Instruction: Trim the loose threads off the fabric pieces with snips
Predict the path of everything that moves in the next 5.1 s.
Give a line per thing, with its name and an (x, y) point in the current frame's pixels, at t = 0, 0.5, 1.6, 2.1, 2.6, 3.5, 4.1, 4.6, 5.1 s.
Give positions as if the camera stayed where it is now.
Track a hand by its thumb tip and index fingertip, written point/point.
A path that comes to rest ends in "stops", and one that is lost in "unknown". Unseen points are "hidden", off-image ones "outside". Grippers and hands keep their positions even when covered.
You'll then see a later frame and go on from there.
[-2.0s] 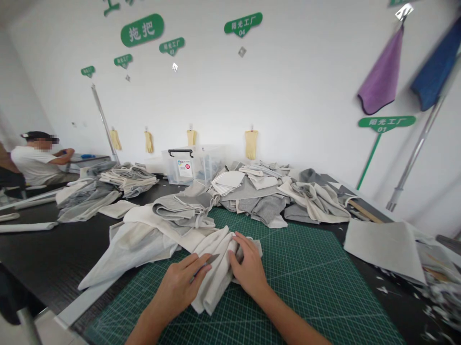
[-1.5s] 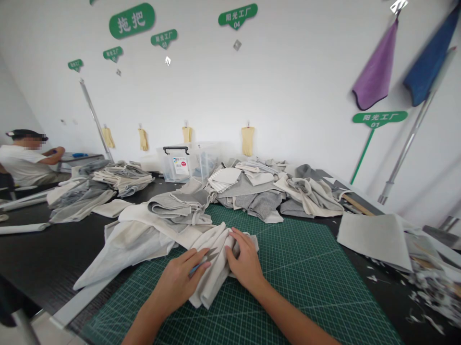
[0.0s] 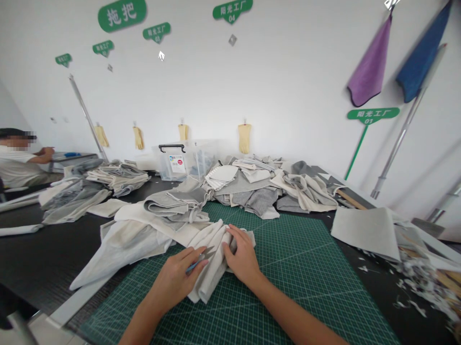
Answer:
blue-handled thread snips: (201, 259) (199, 257) (223, 236) (235, 244) (226, 250) (173, 234) (182, 242) (190, 245) (190, 245)
bunched off-white fabric pieces: (214, 259) (213, 258) (223, 255) (226, 253) (226, 252) (210, 253) (228, 255) (193, 225) (166, 202)
left hand: (203, 262)/(208, 250) (202, 262)/(207, 252) (227, 237)/(229, 232) (241, 245)/(243, 243) (232, 249)/(235, 243) (177, 229)/(184, 226) (185, 241)/(190, 235) (192, 248)/(195, 241) unknown
right hand: (227, 243)/(226, 230) (227, 243)/(226, 230) (261, 230)/(255, 226) (263, 231)/(258, 226) (264, 229)/(259, 225) (221, 249)/(235, 225) (238, 251)/(241, 232) unknown

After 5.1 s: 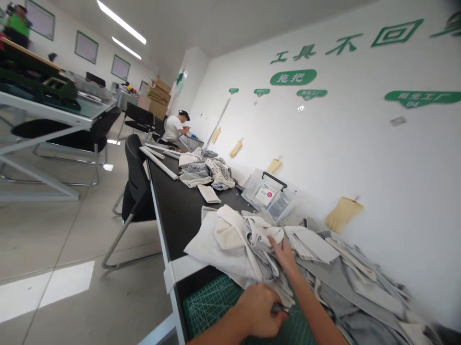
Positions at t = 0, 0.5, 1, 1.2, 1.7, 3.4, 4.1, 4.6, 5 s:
blue-handled thread snips: (278, 315) (277, 314) (277, 315) (281, 320) (279, 318) (273, 320) (271, 307) (270, 312) (267, 311)
long plain white fabric stack: (311, 244) (311, 244) (311, 244) (311, 244) (307, 241) outside outside outside hidden
right hand: (270, 236)/(272, 234) (315, 324)/(310, 311) (323, 325)/(318, 306) (329, 293)/(323, 272) (311, 255)/(308, 247) unknown

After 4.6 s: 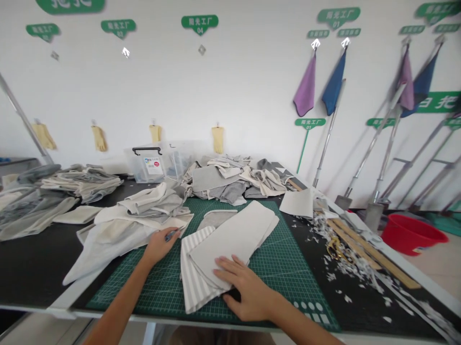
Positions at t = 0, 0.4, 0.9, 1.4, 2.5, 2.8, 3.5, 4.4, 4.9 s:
blue-handled thread snips: (172, 234) (166, 236) (191, 238) (194, 256) (171, 243) (213, 230) (254, 245) stops
long plain white fabric stack: (234, 240) (242, 243) (237, 239) (256, 242) (270, 265) (271, 266) (268, 266) stops
white striped fabric piece: (196, 271) (202, 272) (204, 270) (208, 268) (174, 253) (170, 255) stops
gray fabric piece: (217, 219) (219, 219) (219, 219) (224, 224) (207, 245) (210, 239) stops
left hand: (179, 232)/(179, 230) (177, 234)/(174, 232) (201, 239)/(197, 232) (204, 256)/(202, 253) (171, 245)/(175, 234) (235, 231)/(234, 230) (261, 249)/(260, 248) (260, 248)/(258, 248) (258, 246)/(256, 247)
right hand: (229, 301)/(214, 273) (246, 264)/(231, 248) (253, 248)/(236, 239) (270, 232)/(257, 229) (290, 263)/(280, 269) (295, 260)/(277, 252) (293, 244)/(282, 240) (275, 259)/(271, 254) (302, 231)/(301, 234)

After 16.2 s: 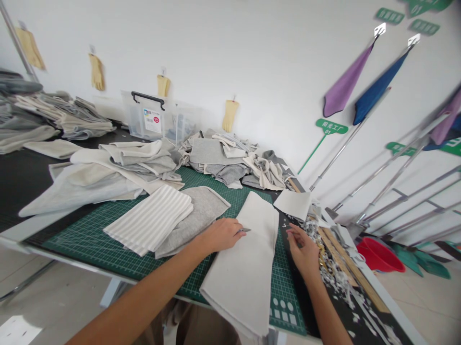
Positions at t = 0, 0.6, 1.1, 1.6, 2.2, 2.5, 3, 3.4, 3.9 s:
blue-handled thread snips: (243, 230) (244, 229) (243, 229) (243, 228) (243, 229) (244, 228) (242, 226) (243, 225) (247, 207)
left hand: (246, 233)/(241, 234) (246, 234)/(242, 232) (246, 233)/(242, 230) (246, 233)/(241, 231) (246, 233)/(241, 233) (246, 233)/(242, 231) (245, 230)/(241, 229) (246, 229)/(242, 227) (253, 209)/(247, 209)

